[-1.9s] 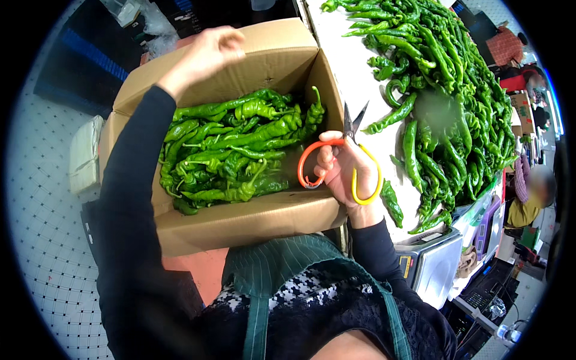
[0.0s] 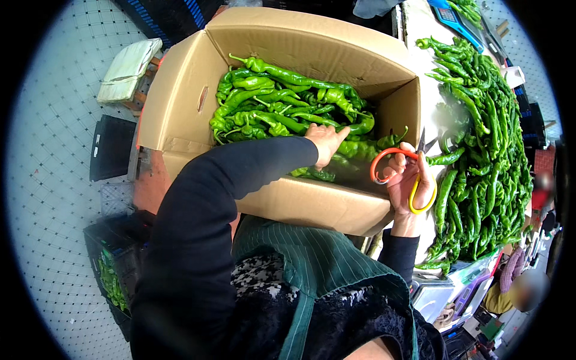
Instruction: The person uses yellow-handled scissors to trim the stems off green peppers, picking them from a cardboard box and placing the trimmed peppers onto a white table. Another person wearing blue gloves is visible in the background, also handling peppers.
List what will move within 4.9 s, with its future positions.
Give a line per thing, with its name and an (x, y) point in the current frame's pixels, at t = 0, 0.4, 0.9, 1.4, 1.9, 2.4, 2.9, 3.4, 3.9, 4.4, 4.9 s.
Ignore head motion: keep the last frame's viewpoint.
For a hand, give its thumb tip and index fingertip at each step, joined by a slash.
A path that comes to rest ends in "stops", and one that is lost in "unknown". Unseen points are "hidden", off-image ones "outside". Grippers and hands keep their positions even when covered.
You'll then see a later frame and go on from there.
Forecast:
yellow and orange handled scissors: (414, 166) (411, 168) (411, 164) (369, 107) (385, 109) (391, 105) (393, 98) (405, 100) (389, 105) (394, 129) (392, 131)
bunch of green peppers: (351, 148) (353, 143) (323, 81) (342, 53) (326, 60) (345, 90) (372, 119) (381, 120) (391, 83) (410, 94) (414, 108)
twisted light green pepper: hidden hidden hidden (342, 106) (334, 121) (346, 104) (359, 96) (376, 89) (360, 68) (366, 81) hidden
left hand: (319, 169)/(344, 129) (312, 155)/(335, 130) (293, 101)/(306, 87) (308, 40)/(326, 39) (294, 28)/(313, 37) (313, 53)/(332, 59) (334, 73)/(354, 82) (353, 64)/(370, 78) (332, 92)/(336, 49) (319, 118)/(343, 59) (314, 125)/(344, 73)
right hand: (424, 154)/(404, 144) (422, 155)/(403, 146) (418, 154)/(400, 142) (333, 110)/(355, 100) (368, 85)/(376, 99) (381, 81)/(383, 92) (388, 79)/(377, 76) (406, 85)/(389, 70) (380, 97)/(380, 100) (380, 120)/(394, 137) (377, 126)/(381, 142)

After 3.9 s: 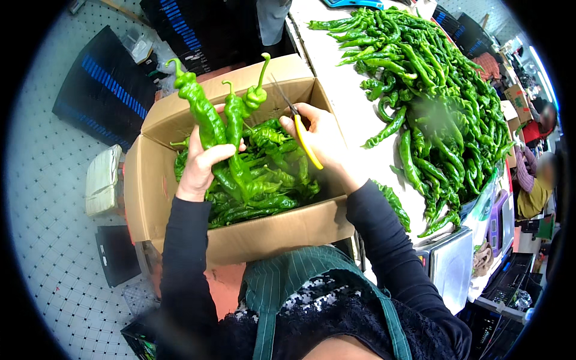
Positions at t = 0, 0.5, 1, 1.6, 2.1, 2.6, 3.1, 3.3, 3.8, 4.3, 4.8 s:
yellow and orange handled scissors: (296, 121) (309, 138) (303, 143) (322, 134) (325, 143) (287, 172) (285, 161) (303, 156) (283, 169) (279, 180) (354, 153)
bunch of green peppers: (221, 135) (227, 134) (241, 135) (251, 143) (198, 125) (184, 133) (191, 142) (201, 130) (361, 67) hidden hidden
twisted light green pepper: (247, 112) (256, 120) hidden hidden (216, 106) (178, 114) (192, 115) (216, 103) (375, 71) hidden hidden
left hand: (231, 147)/(226, 107) (235, 170)/(231, 114) (236, 176)/(237, 124) (234, 180)/(238, 132) (213, 139)/(203, 101) (161, 123)/(164, 115) (173, 135)/(179, 115) (186, 135)/(196, 95) (366, 50)/(372, 48) (454, 52)/(452, 53) (253, 109)/(255, 91)
right hand: (282, 121)/(289, 120) (290, 140)/(316, 144) (283, 149)/(304, 156) (299, 143)/(324, 145) (304, 143)/(312, 159) (272, 166)/(287, 190) (272, 140)/(278, 175) (307, 124)/(286, 156) (285, 134)/(268, 162) (277, 140)/(263, 163) (363, 130)/(337, 147)

